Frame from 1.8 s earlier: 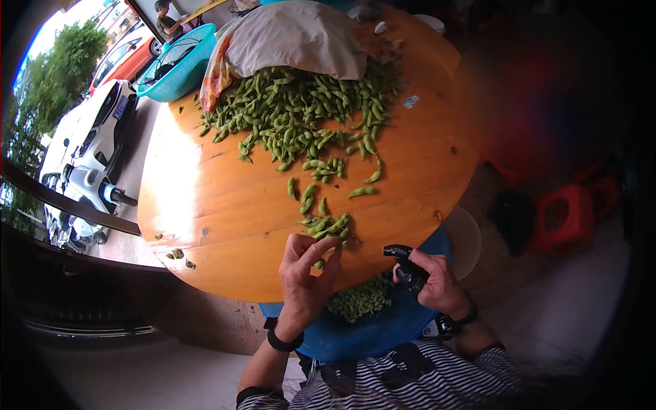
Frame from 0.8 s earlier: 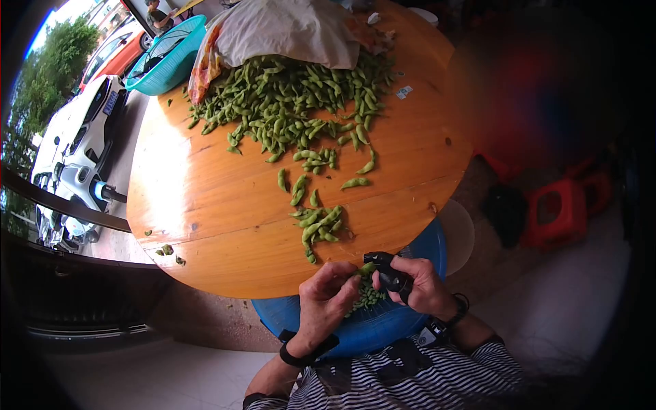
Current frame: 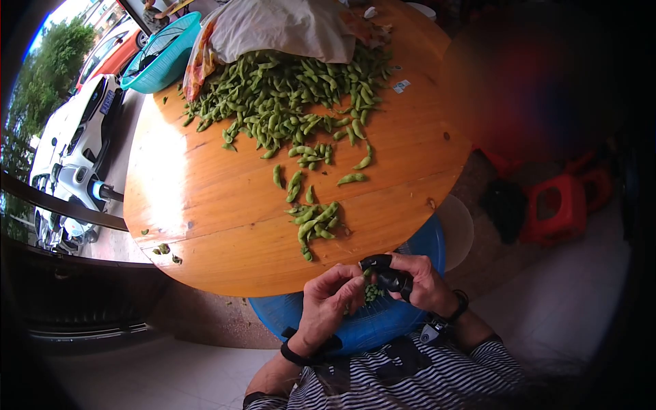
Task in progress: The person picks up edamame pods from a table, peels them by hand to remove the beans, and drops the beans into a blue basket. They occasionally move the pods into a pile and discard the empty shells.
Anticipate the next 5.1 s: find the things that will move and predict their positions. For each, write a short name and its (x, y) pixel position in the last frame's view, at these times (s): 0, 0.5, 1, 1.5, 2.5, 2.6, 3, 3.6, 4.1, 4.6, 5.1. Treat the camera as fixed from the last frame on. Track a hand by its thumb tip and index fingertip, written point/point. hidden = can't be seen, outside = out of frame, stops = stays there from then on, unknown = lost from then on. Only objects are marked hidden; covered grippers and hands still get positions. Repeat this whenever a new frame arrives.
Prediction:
green edamame pod: (367, 274) (368, 274) (370, 285) (372, 273) (470, 237) (479, 235) hidden hidden hidden hidden hidden
green edamame pod: (306, 252) (306, 252) (306, 252) (306, 252) (306, 252) (306, 252) (306, 252) (308, 250) (350, 248) (350, 255) (351, 260)
left hand: (361, 279)/(363, 276) (361, 284)/(365, 265) (362, 285)/(372, 291) (349, 276)/(362, 267) (356, 284)/(361, 269) (338, 266)/(338, 249) (346, 290)/(343, 286) (301, 252)/(304, 250) (345, 256)/(346, 253) (349, 264)/(349, 262) (348, 265)/(348, 268)
right hand: (395, 288)/(371, 269) (394, 288)/(372, 274) (424, 275)/(381, 284) (401, 285)/(382, 261) (485, 242)/(477, 228) (496, 241)/(487, 231) (493, 236)/(485, 227) (400, 279)/(378, 271) (378, 262)/(359, 269) (378, 262)/(357, 266) (385, 276)/(352, 261)

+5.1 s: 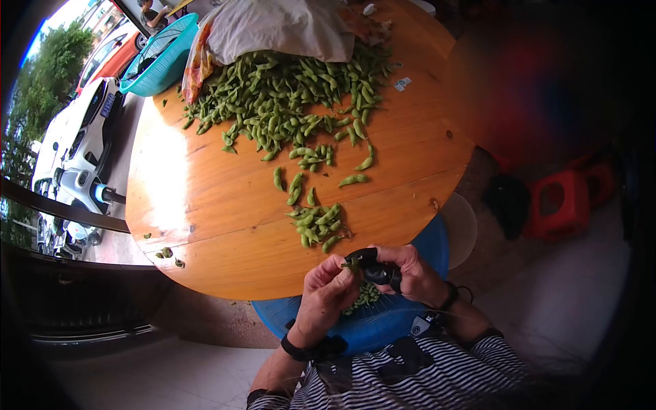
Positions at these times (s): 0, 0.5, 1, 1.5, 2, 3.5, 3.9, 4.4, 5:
green edamame pod: (353, 263) (356, 262) (360, 267) (361, 267) (362, 267) (378, 273) hidden hidden hidden
left hand: (350, 269)/(350, 272) (352, 266)/(356, 268) (353, 267)/(355, 266) (362, 274)/(356, 263) (363, 270)/(368, 269) (372, 287)/(377, 278) (352, 298)/(341, 311) (320, 302)/(323, 288) (278, 357)/(281, 358)
right hand: (388, 279)/(354, 264) (384, 279)/(357, 263) (391, 281)/(360, 265) (393, 284)/(368, 265) (390, 286)/(368, 265) (414, 298)/(387, 260) (426, 279)/(398, 271) (410, 261)/(392, 272) (386, 274)/(385, 287)

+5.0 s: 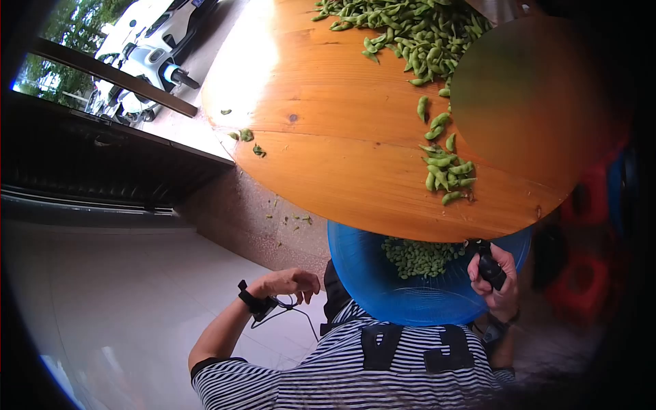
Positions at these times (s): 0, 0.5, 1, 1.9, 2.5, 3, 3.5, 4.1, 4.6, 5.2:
black finger guard: hidden hidden hidden hidden hidden hidden (317, 260) (407, 262) (414, 265) (428, 265)
left hand: (313, 295)/(315, 297) (338, 311)/(329, 322) (350, 286)/(352, 269) (355, 279)/(351, 265) (356, 275)/(356, 265) (341, 317)/(346, 299) (311, 268)/(320, 250) (394, 262)/(406, 247) (405, 254)/(420, 246) (425, 275)/(428, 248)
right hand: (490, 254)/(479, 268) (482, 253)/(468, 268) (512, 274)/(465, 266) (527, 269)/(470, 263) (514, 268)/(456, 257) (489, 266)/(458, 267) (461, 271)/(444, 269) (447, 289)/(440, 257) (431, 299)/(423, 255) (445, 283)/(433, 250)

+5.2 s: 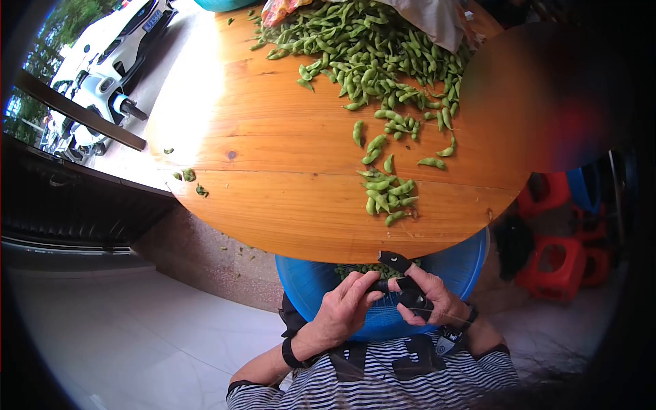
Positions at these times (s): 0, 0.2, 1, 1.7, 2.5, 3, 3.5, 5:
green edamame pod: (395, 217) (395, 217) (395, 217) (402, 232) (409, 249) (415, 267) (410, 260) (473, 256)
left hand: (379, 295)/(377, 270) (389, 302)/(392, 284) (391, 295)/(397, 283) (386, 234)/(397, 213) (408, 253)/(403, 248) (408, 257)/(413, 267) (411, 270)/(404, 256) (406, 287)/(410, 282)
right hand: (400, 300)/(382, 271) (394, 314)/(384, 276) (398, 305)/(393, 261) (464, 269)/(436, 256) (438, 276)/(418, 251) (442, 282)/(424, 263) (433, 280)/(419, 262) (491, 273)/(487, 259)

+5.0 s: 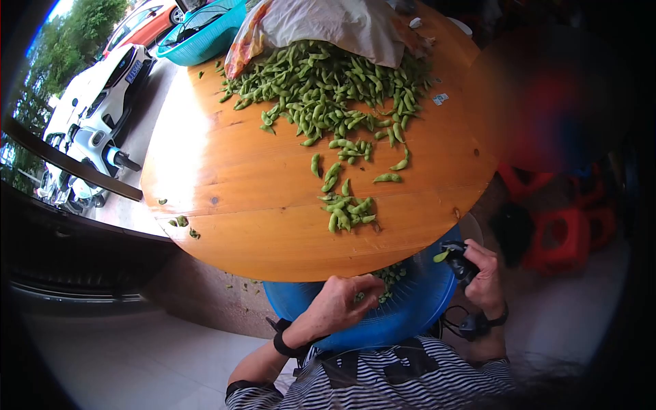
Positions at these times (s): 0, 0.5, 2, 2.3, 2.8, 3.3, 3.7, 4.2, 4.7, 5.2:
green edamame pod: (343, 219) (323, 214) (391, 276) (385, 277) (383, 276) (387, 266) (376, 269) (383, 269) (470, 248) hidden
green edamame pod: (333, 222) (333, 222) (333, 222) (333, 222) (333, 222) (333, 222) (333, 222) (333, 222) (333, 222) (357, 263)
left hand: (375, 294)/(380, 289) (310, 223)/(311, 214) (374, 280)/(377, 285) (387, 281)/(376, 267) (380, 283)/(384, 265) (381, 269)/(390, 250) (379, 273)/(392, 256) (373, 278)/(385, 269) (367, 298)/(374, 281) (352, 267)/(356, 260)
right hand: (464, 269)/(455, 256) (502, 253)/(496, 239) (411, 287)/(392, 274) (409, 297)/(388, 274) (416, 294)/(399, 279) (407, 290)/(394, 268) (398, 291)/(387, 268) (415, 281)/(389, 276) (485, 264)/(476, 246) (416, 276)/(402, 258)

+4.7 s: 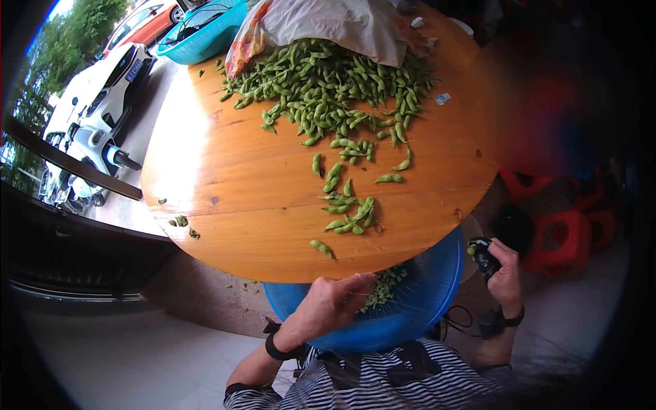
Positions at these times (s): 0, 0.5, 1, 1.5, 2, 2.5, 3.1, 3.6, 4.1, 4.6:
green edamame pod: (322, 248) (359, 264) (383, 268) (382, 279) (380, 275) (378, 277) (466, 255) hidden hidden hidden
green edamame pod: (335, 225) (335, 225) (335, 225) (335, 225) (335, 225) (335, 225) (335, 225) (329, 223) (376, 270) (377, 271)
left hand: (369, 300)/(376, 283) (354, 269)/(358, 261) (376, 271)/(377, 267) (389, 286)/(382, 282) (379, 282)/(381, 287) (375, 278)/(382, 280) (359, 277)/(361, 264) (324, 230)/(325, 218) (374, 275)/(370, 274) (375, 276)/(370, 274)
right hand: (487, 265)/(478, 247) (419, 277)/(405, 259) (408, 287)/(385, 274) (402, 289)/(384, 274) (408, 296)/(394, 277) (407, 297)/(393, 276) (481, 264)/(473, 254) (458, 263)/(449, 249) (405, 288)/(380, 269) (405, 286)/(381, 263)

